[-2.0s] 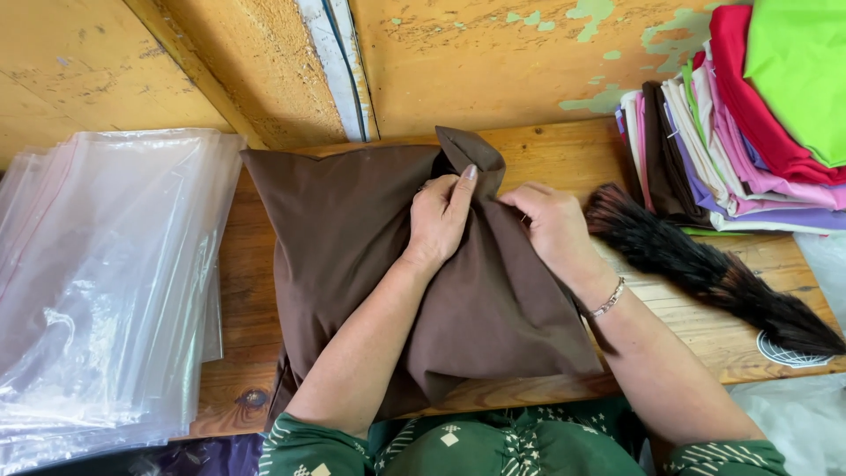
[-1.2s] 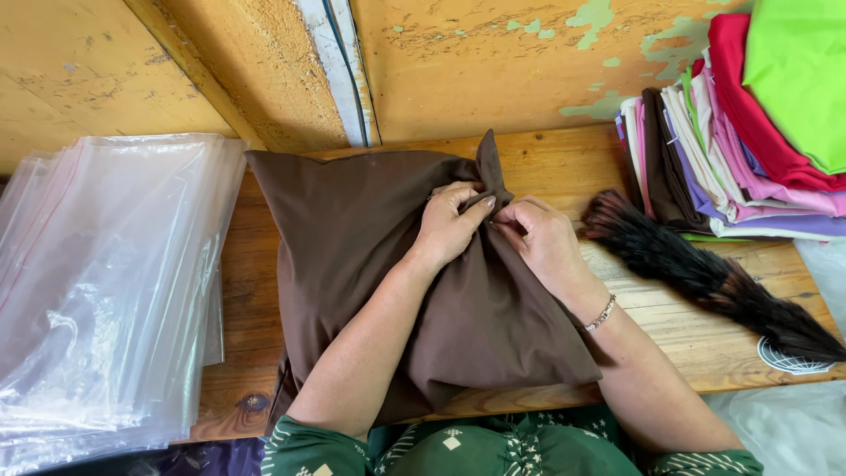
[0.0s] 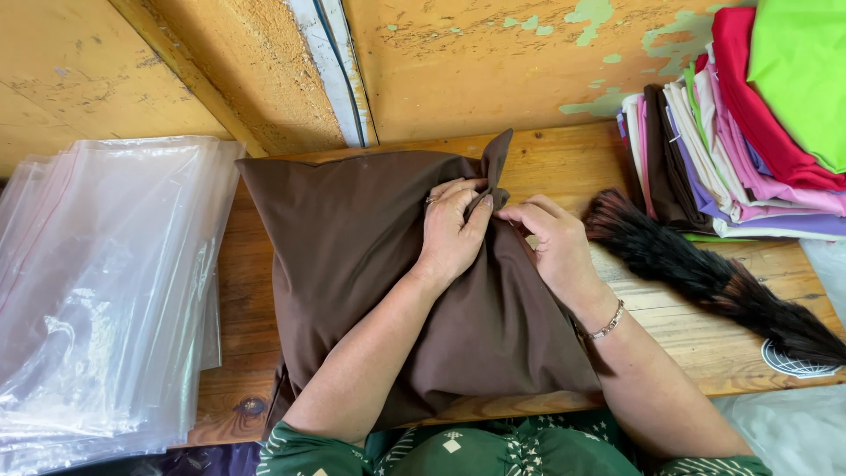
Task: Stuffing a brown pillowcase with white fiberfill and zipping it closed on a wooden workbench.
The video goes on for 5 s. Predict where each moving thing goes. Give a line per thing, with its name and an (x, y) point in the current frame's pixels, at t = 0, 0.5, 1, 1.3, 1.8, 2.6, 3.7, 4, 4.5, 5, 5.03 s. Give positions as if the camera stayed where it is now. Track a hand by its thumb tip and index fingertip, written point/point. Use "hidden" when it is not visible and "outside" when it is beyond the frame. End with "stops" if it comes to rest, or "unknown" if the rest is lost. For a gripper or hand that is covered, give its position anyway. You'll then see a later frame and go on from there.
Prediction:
brown stuffed pillowcase: (412, 283) (414, 283) (413, 283) (396, 278) (396, 280) (395, 276) (410, 280) stops
left hand: (490, 200)/(486, 211) (496, 205)/(491, 214) (495, 217)/(484, 222) (448, 185)/(444, 190) (484, 191)/(453, 174) (534, 287)/(515, 293) (519, 217)/(510, 253) (536, 248)/(514, 264) (499, 217)/(488, 246) (530, 247)/(510, 251) (539, 261)/(513, 256)
right hand: (494, 225)/(496, 214) (516, 229)/(505, 224) (510, 235)/(504, 229) (500, 251)/(500, 248) (523, 237)/(525, 233) (527, 236)/(529, 233) (526, 234)/(525, 232) (532, 233)/(527, 229) (522, 239)/(519, 237) (536, 228)/(532, 225) (537, 227)/(533, 224)

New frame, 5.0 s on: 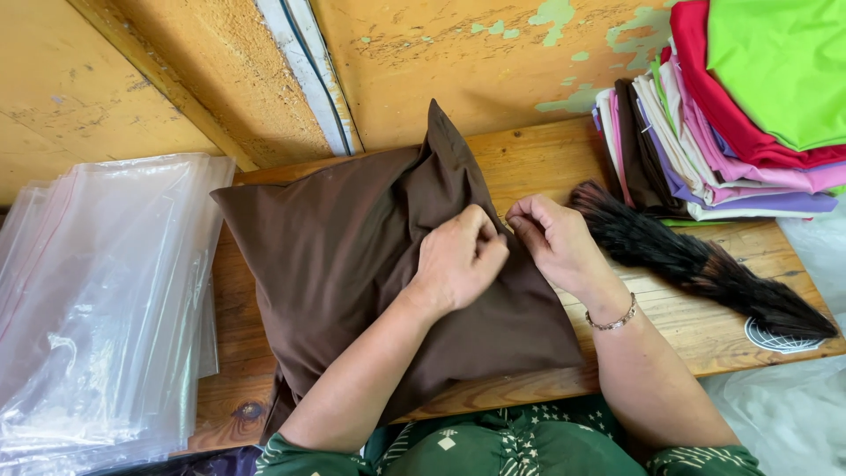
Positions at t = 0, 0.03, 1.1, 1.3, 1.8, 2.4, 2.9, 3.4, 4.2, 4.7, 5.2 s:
brown stuffed pillowcase: (394, 275) (394, 275) (405, 281) (403, 282) (402, 282) (376, 268) (382, 272) (395, 277) (425, 294) (398, 274) (388, 268)
left hand: (506, 238)/(488, 243) (515, 251)/(491, 248) (485, 216)/(474, 246) (475, 211)/(462, 246) (496, 218)/(463, 247) (415, 171)/(409, 209) (514, 286)/(483, 264) (517, 289)/(500, 292) (493, 186)/(479, 207) (470, 188)/(453, 175) (504, 284)/(486, 294)
right hand: (512, 220)/(509, 218) (514, 219)/(510, 217) (502, 232)/(502, 232) (502, 232)/(502, 234) (490, 239)/(492, 241) (493, 247)/(494, 252) (507, 232)/(504, 231) (529, 206)/(528, 206) (518, 228)/(520, 227) (514, 237)/(516, 236) (507, 237)/(506, 233)

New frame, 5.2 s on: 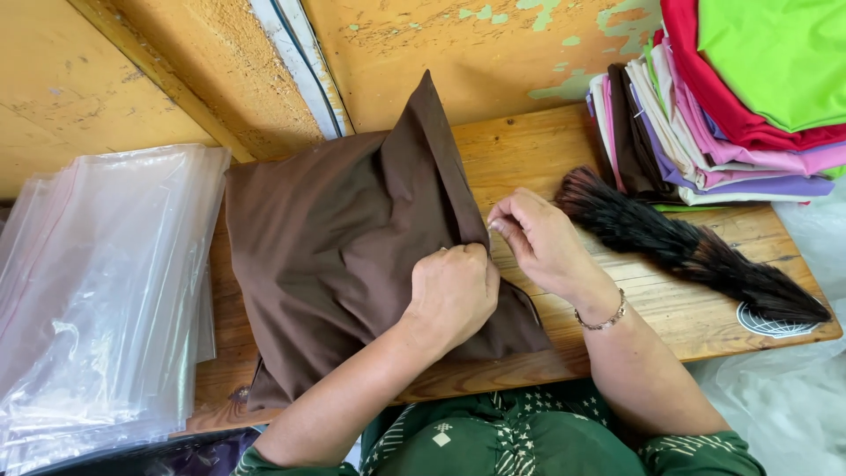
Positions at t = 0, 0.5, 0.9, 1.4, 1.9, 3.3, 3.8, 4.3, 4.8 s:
brown stuffed pillowcase: (377, 254) (396, 261) (402, 256) (395, 254) (391, 254) (393, 252) (391, 253) (367, 249) (366, 252)
left hand: (492, 269)/(475, 279) (509, 214)/(483, 203) (493, 184)/(477, 200) (451, 166)/(447, 191) (444, 162)/(444, 189) (432, 155)/(436, 182) (427, 157)/(431, 179) (397, 150)/(399, 173) (480, 177)/(470, 178)
right hand: (494, 221)/(494, 218) (508, 201)/(505, 205) (507, 209)/(503, 210) (506, 212)/(506, 203) (448, 308)/(470, 258) (481, 224)/(479, 216) (480, 233)/(486, 234) (556, 340)/(550, 341) (509, 317)/(497, 290)

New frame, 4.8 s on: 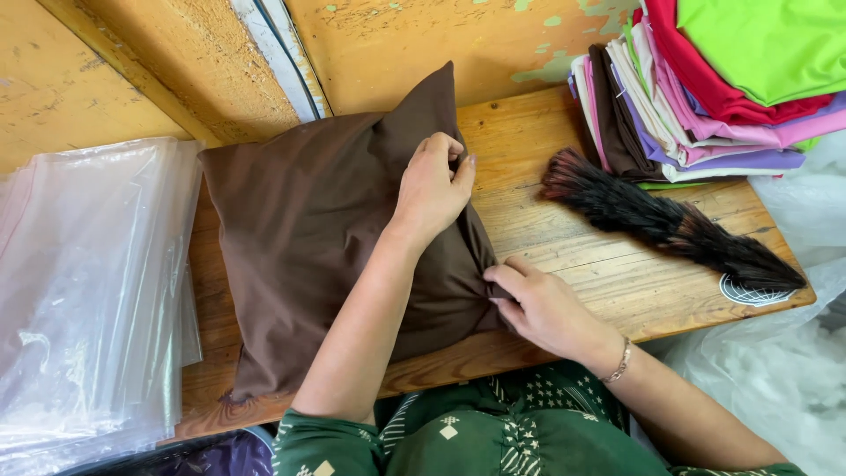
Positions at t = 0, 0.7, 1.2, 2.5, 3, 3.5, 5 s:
brown stuffed pillowcase: (354, 241) (450, 231) (482, 260) (475, 258) (470, 254) (466, 257) (472, 286)
left hand: (469, 160)/(457, 161) (456, 247)/(433, 192) (482, 298)/(451, 260) (475, 228)/(427, 163) (469, 226)/(450, 183) (467, 223)/(441, 182) (446, 215)/(419, 147)
right hand: (502, 300)/(489, 273) (467, 305)/(465, 255) (538, 203)/(524, 208) (481, 163)/(507, 133) (463, 163)/(472, 133) (465, 173)/(468, 156) (462, 196)/(467, 164)

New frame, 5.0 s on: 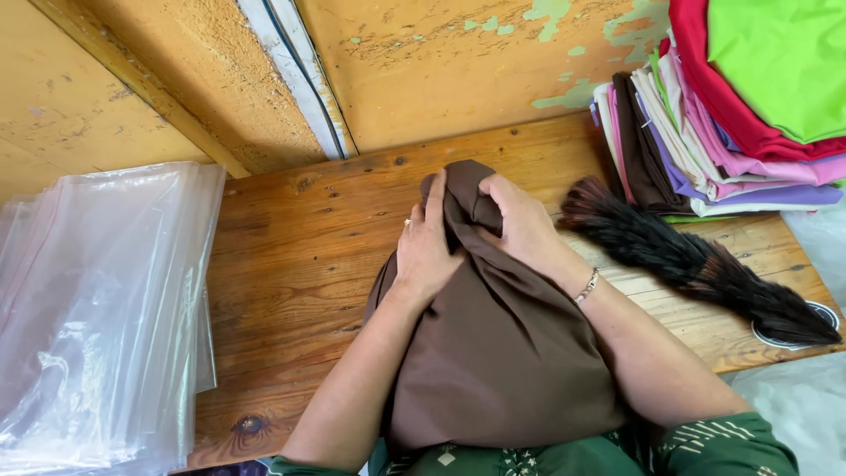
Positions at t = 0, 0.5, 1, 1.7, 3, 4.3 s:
brown stuffed pillowcase: (492, 317) (477, 309) (484, 295) (493, 323) (446, 299) (449, 279)
left hand: (465, 244)/(439, 176) (450, 242)/(427, 168) (416, 222)/(402, 228) (462, 305)/(437, 241) (493, 256)/(481, 217) (484, 264)/(464, 260)
right hand: (481, 225)/(487, 192) (474, 226)/(484, 186) (492, 346)/(497, 263) (546, 343)/(564, 287) (499, 299)/(492, 260) (573, 277)/(557, 256)

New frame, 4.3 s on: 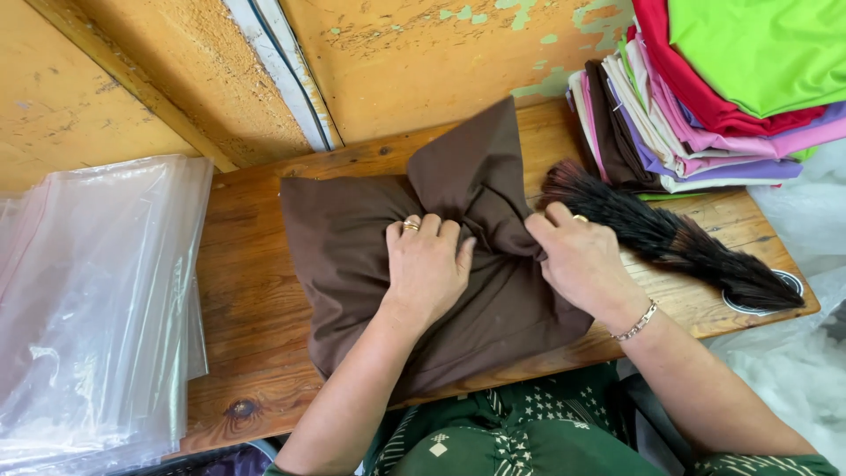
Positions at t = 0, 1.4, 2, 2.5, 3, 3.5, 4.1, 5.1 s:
brown stuffed pillowcase: (436, 262) (440, 277) (433, 282) (429, 286) (430, 281) (426, 279) stops
left hand: (469, 245)/(450, 243) (473, 235)/(472, 218) (469, 238)/(466, 186) (470, 220)/(465, 190) (475, 214)/(468, 179) (478, 214)/(475, 187) (475, 212)/(472, 195) (482, 219)/(475, 213)
right hand: (555, 256)/(539, 236) (488, 284)/(488, 244) (493, 246)/(490, 220) (487, 253)/(499, 251) (502, 238)/(495, 217) (488, 247)/(486, 242) (486, 228)/(489, 229) (484, 240)/(489, 244)

